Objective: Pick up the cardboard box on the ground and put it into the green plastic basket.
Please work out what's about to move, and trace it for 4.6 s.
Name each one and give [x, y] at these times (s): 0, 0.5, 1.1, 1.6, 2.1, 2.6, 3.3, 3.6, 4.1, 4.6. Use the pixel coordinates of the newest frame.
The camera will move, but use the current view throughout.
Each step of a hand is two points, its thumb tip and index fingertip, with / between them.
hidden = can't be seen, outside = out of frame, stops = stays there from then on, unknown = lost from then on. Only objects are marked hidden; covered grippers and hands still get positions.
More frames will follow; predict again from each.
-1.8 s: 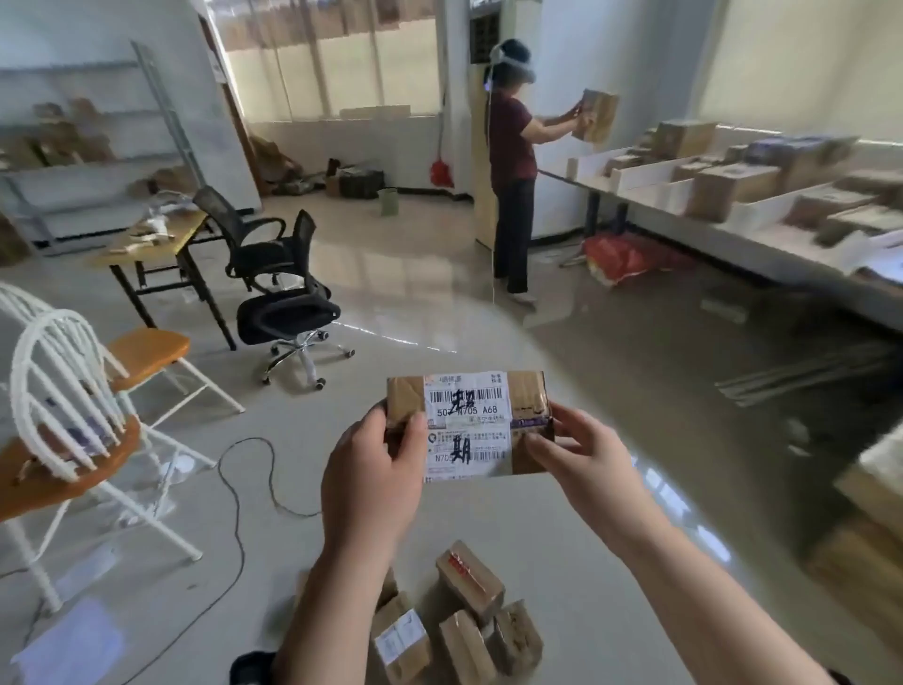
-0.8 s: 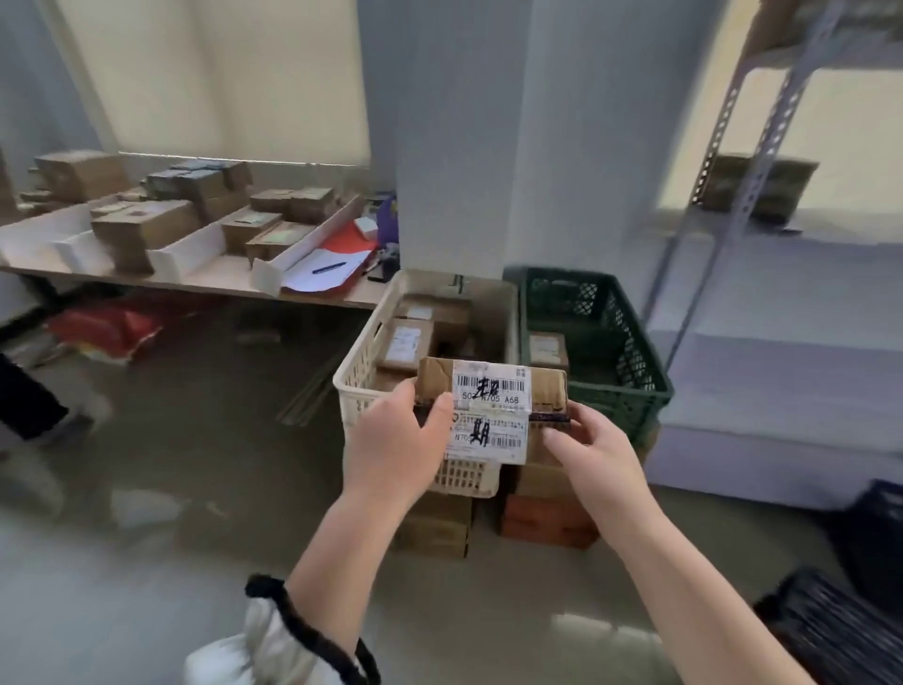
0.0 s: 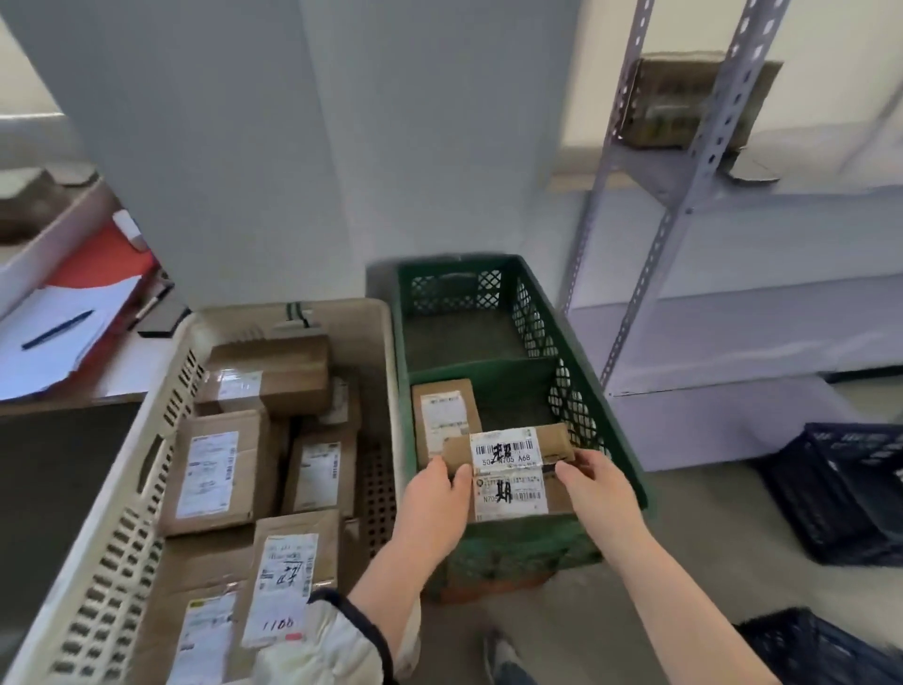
small cardboard box with black handwriting on its label: [508, 472] [498, 495] [498, 506] [484, 504] [475, 499] [468, 496] hidden hidden hidden hidden
left hand: [464, 459]/[460, 470] [462, 490]/[463, 503] [474, 494]/[472, 509] [467, 513]/[452, 478] [484, 505]/[463, 487] [337, 471]/[319, 470] unknown
right hand: [559, 457]/[559, 448] [516, 470]/[530, 479] [518, 468]/[526, 463] [503, 480]/[504, 482] [499, 475]/[501, 476] [378, 450]/[378, 433] unknown

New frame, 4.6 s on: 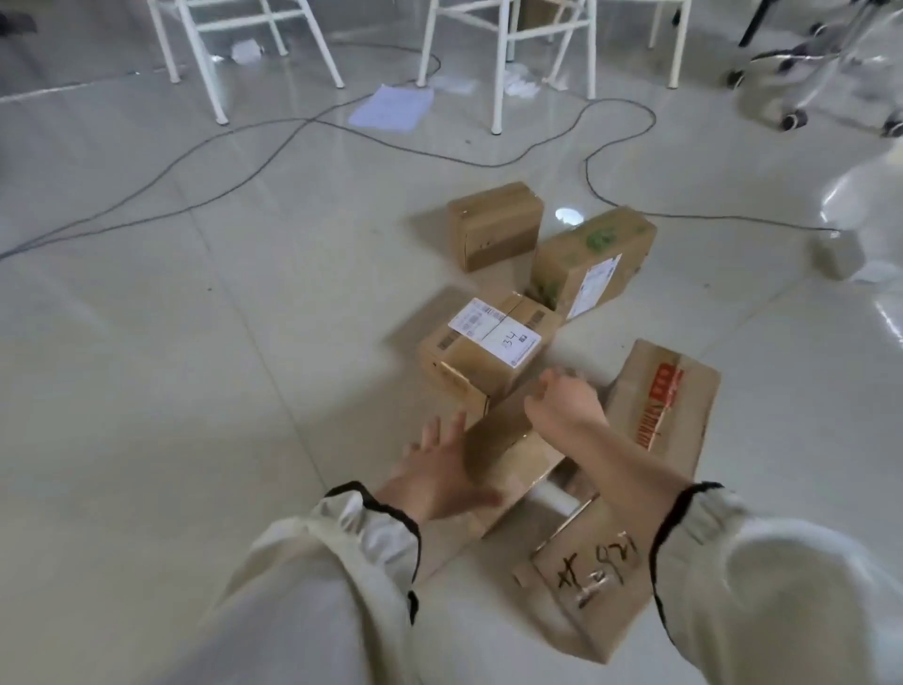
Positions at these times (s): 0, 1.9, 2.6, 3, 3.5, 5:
cardboard box with torn QR-code label: [501, 459] [409, 510] [426, 495] [424, 485] [424, 352] hidden
left hand: [505, 494]/[458, 402] [377, 465]/[369, 480] [386, 476]/[384, 504] [378, 460]/[379, 471] [331, 303]/[346, 305] unknown
right hand: [536, 398]/[539, 389] [461, 459]/[461, 459] [454, 470]/[460, 475] [453, 457]/[463, 466] [498, 330]/[478, 325] unknown

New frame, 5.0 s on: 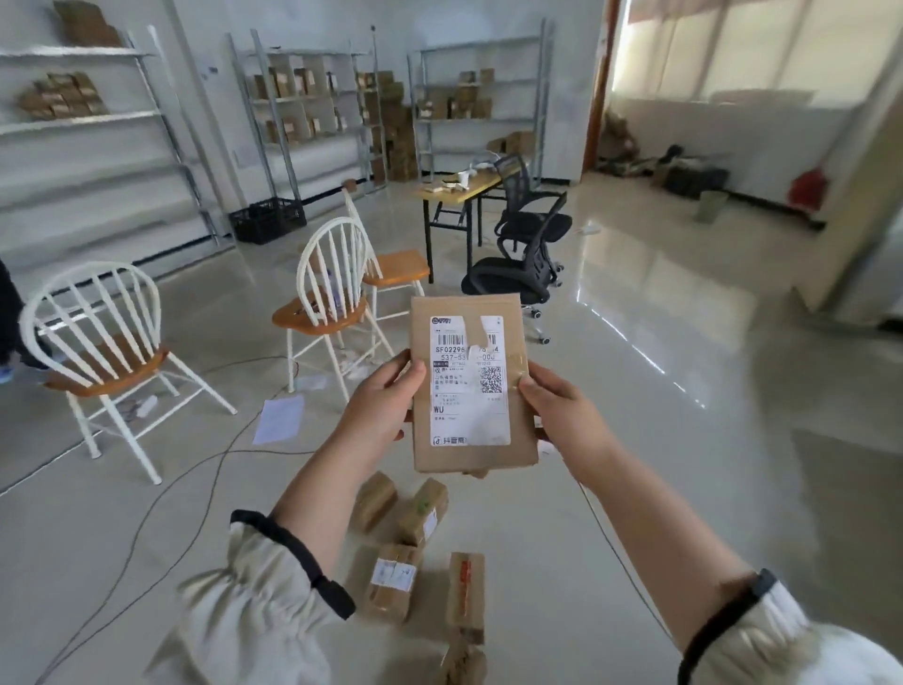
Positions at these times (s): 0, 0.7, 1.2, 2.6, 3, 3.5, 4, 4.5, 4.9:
cardboard box with torn QR-code label: [473, 383] outside hidden hidden hidden hidden hidden hidden hidden
left hand: [419, 360]/[417, 343] outside unknown
right hand: [522, 381]/[504, 357] outside unknown

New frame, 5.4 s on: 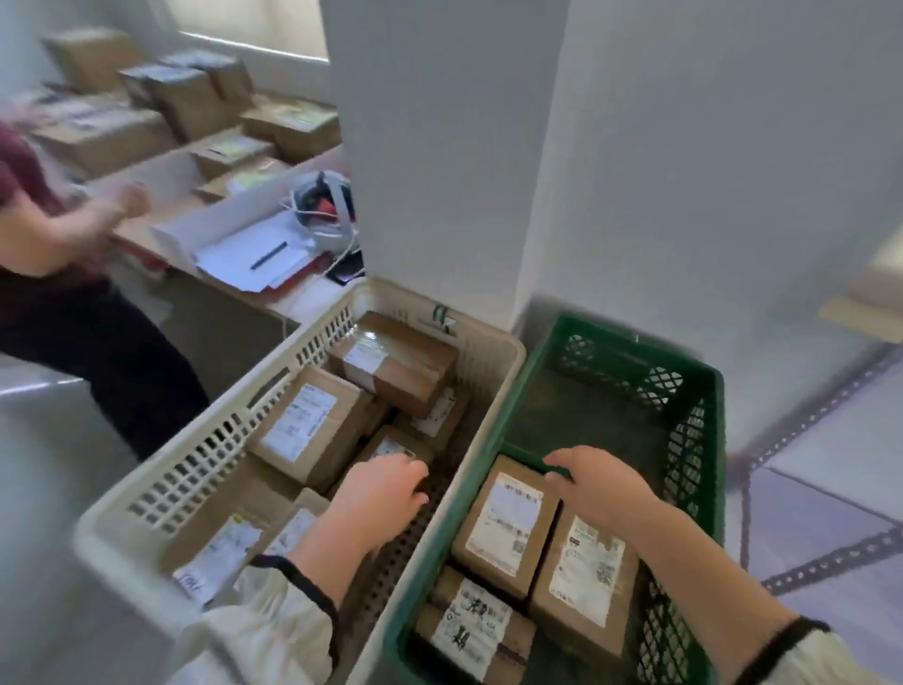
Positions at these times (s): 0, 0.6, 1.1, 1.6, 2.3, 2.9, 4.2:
left hand: [426, 484]/[424, 468] outside unknown
right hand: [545, 465]/[538, 451] outside unknown

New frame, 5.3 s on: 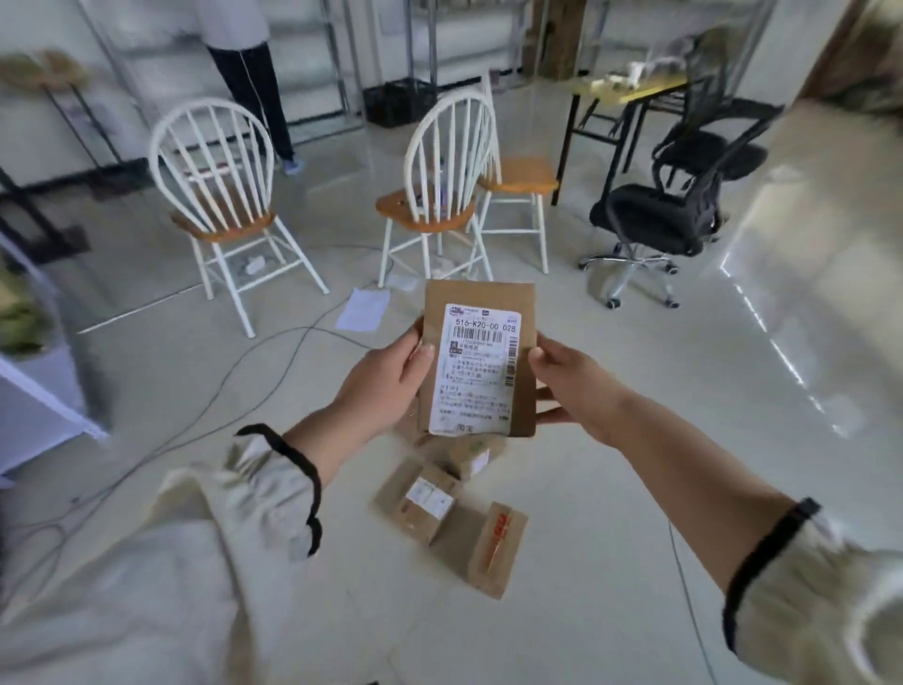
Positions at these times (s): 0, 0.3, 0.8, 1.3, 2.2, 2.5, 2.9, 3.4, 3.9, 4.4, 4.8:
cardboard box with 516-K20 label: [478, 359] [648, 227] outside hidden hidden hidden hidden hidden hidden hidden hidden
left hand: [428, 348]/[438, 321] [555, 177]/[556, 217] outside unknown
right hand: [532, 342]/[516, 322] [802, 197]/[743, 151] outside unknown

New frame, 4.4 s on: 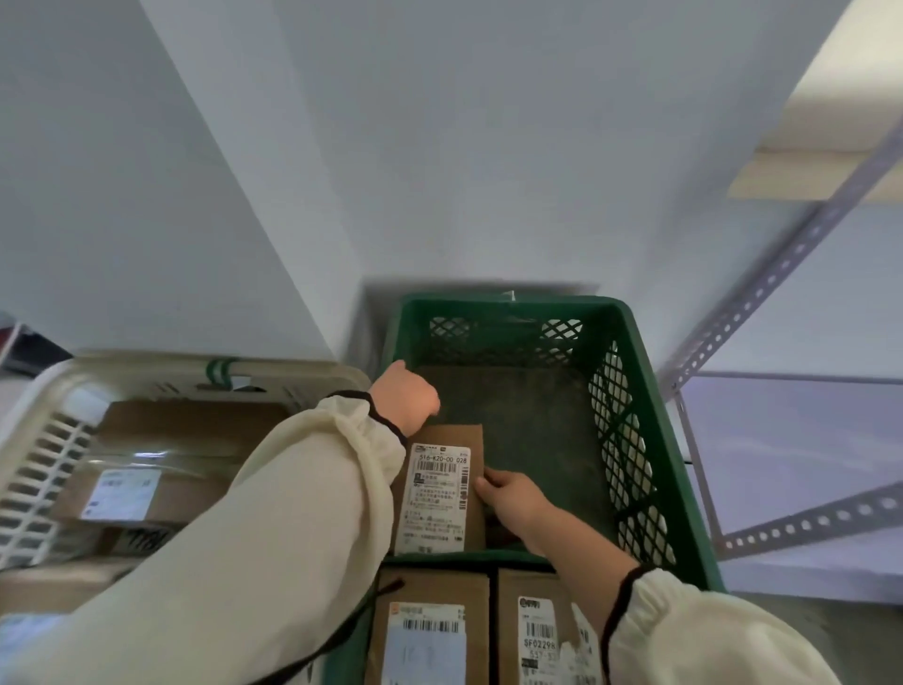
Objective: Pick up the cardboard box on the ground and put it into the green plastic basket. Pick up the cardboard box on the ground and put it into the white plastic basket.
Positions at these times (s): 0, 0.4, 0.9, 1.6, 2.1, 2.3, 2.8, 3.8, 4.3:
cardboard box with 516-K20 label: [439, 490] [441, 490] [434, 561] hidden hidden hidden hidden hidden hidden
left hand: [421, 410]/[430, 406] [426, 416]/[429, 417] [270, 476]/[278, 398] unknown
right hand: [474, 479]/[471, 469] [483, 475]/[485, 465] [348, 463]/[357, 426] unknown

